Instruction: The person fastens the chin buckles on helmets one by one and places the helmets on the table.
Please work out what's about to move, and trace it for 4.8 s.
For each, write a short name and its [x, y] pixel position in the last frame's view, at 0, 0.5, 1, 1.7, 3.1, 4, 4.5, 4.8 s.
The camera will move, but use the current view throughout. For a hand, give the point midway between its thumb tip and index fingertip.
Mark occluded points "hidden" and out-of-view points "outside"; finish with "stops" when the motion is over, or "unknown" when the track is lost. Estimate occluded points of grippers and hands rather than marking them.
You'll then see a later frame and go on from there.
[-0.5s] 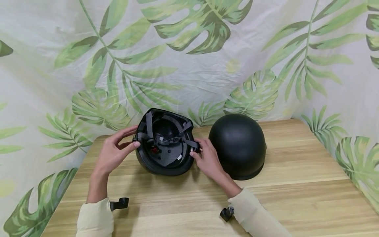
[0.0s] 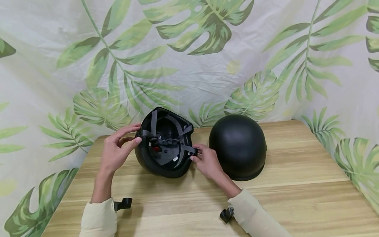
black helmet: [165, 143] [165, 144] [161, 145] [159, 142] [157, 143] [158, 143] [155, 139] [158, 139]
right hand: [185, 150] [187, 152] [181, 156] [178, 156] [145, 128] [145, 129] [161, 122] [169, 123]

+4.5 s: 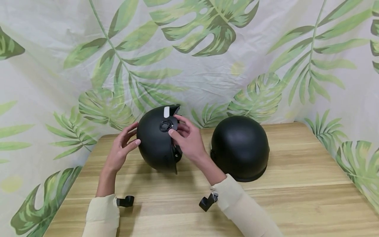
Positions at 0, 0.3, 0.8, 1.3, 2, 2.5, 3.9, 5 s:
black helmet: [159, 139] [162, 139] [166, 139] [166, 140] [168, 140] [169, 142] [173, 148] [170, 151]
left hand: [133, 131] [135, 131] [136, 131] [136, 132] [137, 134] [139, 135] [145, 137] [143, 138]
right hand: [165, 123] [173, 124] [181, 124] [183, 128] [186, 129] [183, 131] [184, 137] [183, 141]

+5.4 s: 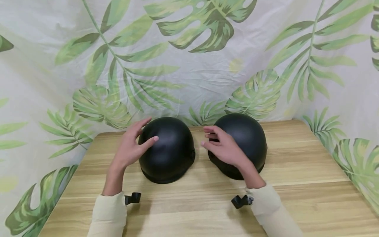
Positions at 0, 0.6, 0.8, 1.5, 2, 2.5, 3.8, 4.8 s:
left hand: [149, 129] [183, 127] [193, 126] [209, 126] [208, 132] [208, 135] [209, 131] [208, 127]
right hand: [196, 135] [236, 128] [244, 127] [253, 132] [252, 133] [252, 134] [251, 132] [251, 128]

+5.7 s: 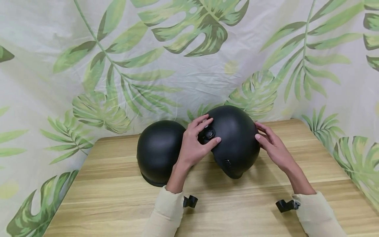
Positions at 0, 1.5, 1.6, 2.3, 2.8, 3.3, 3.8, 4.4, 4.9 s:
black helmet: [230, 141] [225, 140] [225, 140] [227, 141] [231, 141] [230, 142] [227, 142] [233, 146] [238, 140]
left hand: [209, 128] [199, 122] [200, 123] [208, 124] [213, 125] [219, 126] [226, 130] [215, 128] [204, 127]
right hand: [246, 129] [242, 132] [242, 133] [242, 134] [245, 132] [243, 133] [242, 133] [243, 131] [258, 124]

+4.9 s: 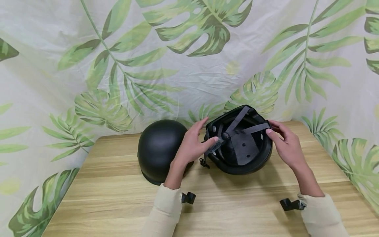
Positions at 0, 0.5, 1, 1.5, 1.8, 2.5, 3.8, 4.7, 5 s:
black helmet: [239, 140] [242, 138] [244, 139] [244, 142] [244, 143] stops
left hand: [206, 127] [206, 135] [212, 141] [211, 145] [210, 148] [202, 142] [204, 143] [198, 135] [197, 136]
right hand: [259, 125] [264, 127] [263, 129] [264, 131] [264, 132] [266, 129] [211, 154] [210, 159] [209, 159]

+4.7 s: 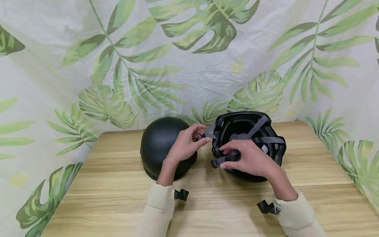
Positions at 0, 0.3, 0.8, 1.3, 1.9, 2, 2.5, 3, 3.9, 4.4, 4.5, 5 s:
black helmet: [248, 145] [247, 145] [248, 144] [248, 145] [248, 143] [248, 143] [237, 145] stops
left hand: [202, 134] [200, 134] [192, 127] [192, 122] [195, 121] [194, 120] [188, 116] [196, 117] [213, 130] [216, 130] stops
right hand: [213, 157] [212, 158] [218, 150] [223, 139] [223, 140] [224, 139] [233, 130] [237, 129] [231, 135] [230, 136] [230, 136] [227, 136]

